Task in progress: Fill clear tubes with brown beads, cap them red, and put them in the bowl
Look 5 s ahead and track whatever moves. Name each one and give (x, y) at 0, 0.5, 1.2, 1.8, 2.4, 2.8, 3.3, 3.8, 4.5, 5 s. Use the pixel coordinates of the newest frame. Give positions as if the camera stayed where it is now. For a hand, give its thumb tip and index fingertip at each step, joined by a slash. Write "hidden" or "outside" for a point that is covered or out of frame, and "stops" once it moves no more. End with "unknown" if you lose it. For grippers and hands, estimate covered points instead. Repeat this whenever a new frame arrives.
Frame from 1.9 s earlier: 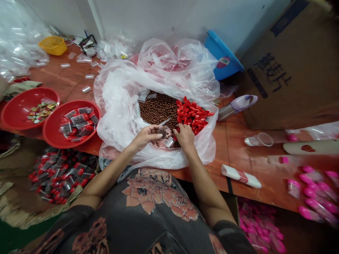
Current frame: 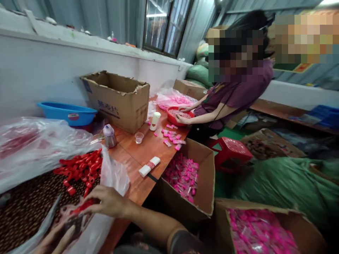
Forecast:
clear plastic tube: hidden hidden (70, 226) outside outside outside outside outside outside outside
red cap: (85, 206) (88, 207) (78, 216) (50, 245) (47, 244) (43, 250) (44, 251) outside (42, 251) (59, 224)
right hand: (80, 215)/(82, 204) (84, 214)/(80, 206) (71, 235)/(68, 217) outside/(39, 239) outside/(38, 243) outside/(33, 251) (52, 246)/(46, 243) outside (58, 242)/(56, 239) (68, 221)/(65, 215)

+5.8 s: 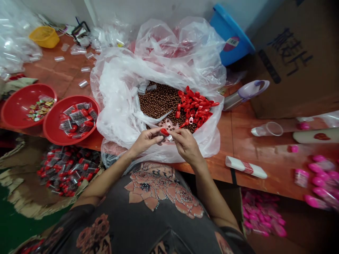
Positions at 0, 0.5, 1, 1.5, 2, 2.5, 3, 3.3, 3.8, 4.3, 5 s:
clear plastic tube: (160, 135) (157, 137) (154, 138) (157, 141) (159, 141) (162, 139) (157, 140) (156, 140) (162, 145) (163, 145) (164, 141)
red cap: (165, 132) (165, 137) (156, 133) (159, 134) (161, 134) (168, 141) (163, 139) (160, 134) (163, 140) (165, 141) (166, 133)
left hand: (164, 138)/(168, 129) (158, 130)/(164, 128) (150, 126)/(163, 127) (157, 127)/(165, 130) (159, 127)/(166, 122) (164, 135)/(166, 125) (161, 128)/(165, 129) (159, 126)/(164, 124) (161, 130)/(166, 124) unknown
right hand: (174, 137)/(166, 129) (173, 122)/(169, 122) (162, 125)/(160, 122) (157, 145)/(154, 132) (166, 141)/(164, 132) (171, 134)/(167, 133) (166, 136)/(161, 136) (171, 133)/(169, 129) (164, 136)/(160, 135) (164, 148)/(159, 135) (157, 148)/(165, 126)

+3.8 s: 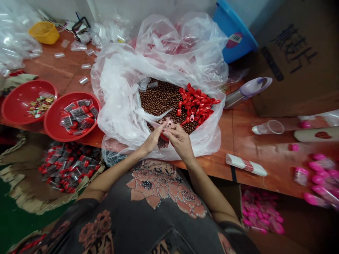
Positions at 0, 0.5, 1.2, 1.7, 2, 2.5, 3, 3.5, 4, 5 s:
clear plastic tube: (163, 142) (163, 142) (165, 138) (160, 139) (106, 111) hidden hidden hidden hidden hidden
red cap: (164, 137) (166, 137) (167, 130) (162, 133) (105, 101) hidden hidden hidden hidden hidden
clear plastic tube: (153, 85) (153, 85) (153, 85) (153, 85) (153, 85) (153, 85) (156, 92) (159, 99) (172, 97) (169, 109)
right hand: (165, 132)/(161, 132) (165, 144)/(160, 132) (158, 144)/(166, 123) (154, 144)/(159, 126) (160, 139)/(163, 120) (174, 131)/(171, 129) (174, 134)/(172, 127) (180, 112)/(181, 108) (177, 114)/(178, 107) (192, 110)/(194, 108)

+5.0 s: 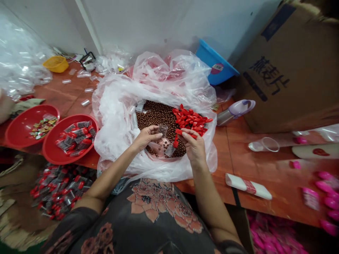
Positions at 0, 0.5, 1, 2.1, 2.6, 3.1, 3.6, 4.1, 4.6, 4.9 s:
clear plastic tube: (170, 150) (170, 150) (170, 150) (170, 150) (170, 150) (170, 150) (170, 145) (152, 127) (168, 120) (164, 117)
clear plastic tube: (163, 131) (161, 140) (163, 146) (161, 154) (160, 155) (120, 139) (80, 124) stops
red cap: (179, 132) (169, 135) (167, 141) (163, 145) (161, 147) (119, 136) (73, 123) stops
red cap: hidden hidden hidden hidden hidden (176, 139) (176, 145) (176, 142) (182, 143) (179, 149)
left hand: (164, 135)/(163, 129) (164, 146)/(166, 138) (163, 151)/(166, 142) (157, 138)/(169, 141) (159, 143)/(164, 140) unknown
right hand: (183, 133)/(186, 130) (171, 140)/(172, 135) (168, 151)/(168, 145) (154, 166)/(159, 142) (151, 162)/(156, 144) (174, 150)/(172, 143) (176, 150)/(174, 142) (174, 143)/(175, 135) (176, 145)/(179, 139) (176, 149)/(177, 148)

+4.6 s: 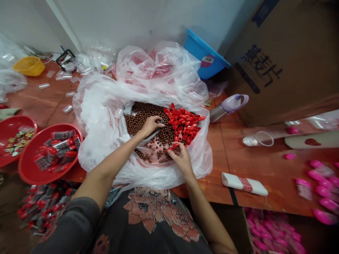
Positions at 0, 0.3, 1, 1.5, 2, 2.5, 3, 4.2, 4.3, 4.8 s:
clear plastic tube: (158, 122) (154, 120) (157, 126) (151, 153) (148, 162) (144, 168) (148, 166) (150, 172) (147, 173) (131, 169)
red cap: (174, 147) (172, 154) (174, 147) (168, 142) (159, 146) (152, 154) (151, 153) (154, 159) (151, 160) (134, 157)
left hand: (164, 126)/(164, 121) (159, 124)/(158, 119) (160, 125)/(159, 117) (157, 158)/(159, 145) (143, 145)/(158, 155) (149, 163)/(157, 154) (148, 161)/(154, 151) (147, 152)/(158, 151) (148, 152)/(160, 154) (129, 151)/(138, 147)
right hand: (169, 150)/(171, 143) (168, 154)/(170, 152) (174, 151)/(173, 143) (170, 146)/(165, 136) (161, 152)/(159, 141) (153, 162)/(149, 149) (149, 167)/(150, 148) (147, 173)/(152, 154) (146, 174)/(150, 155) (140, 172)/(140, 152)

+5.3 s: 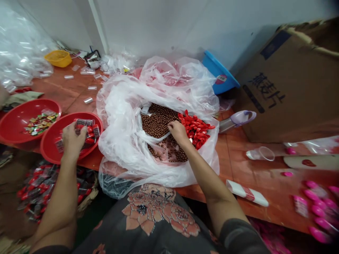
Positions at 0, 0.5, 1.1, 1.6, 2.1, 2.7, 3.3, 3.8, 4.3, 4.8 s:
clear plastic tube: (145, 110) (145, 110) (148, 106) (145, 108) (156, 132) (157, 128) (173, 124) (173, 121) (175, 126) (169, 136)
red cap: hidden hidden hidden hidden hidden (184, 130) (176, 156) (175, 151) (185, 148) (186, 150)
left hand: (87, 127)/(78, 121) (88, 135)/(87, 129) (149, 112)/(152, 111) (145, 109)/(147, 104) (160, 131)/(159, 127) (161, 128)/(160, 122) (177, 121)/(173, 121) (178, 125)/(178, 118) (177, 128)/(177, 120) (171, 144)/(172, 131)
right hand: (170, 125)/(167, 126) (158, 125)/(156, 125) unknown

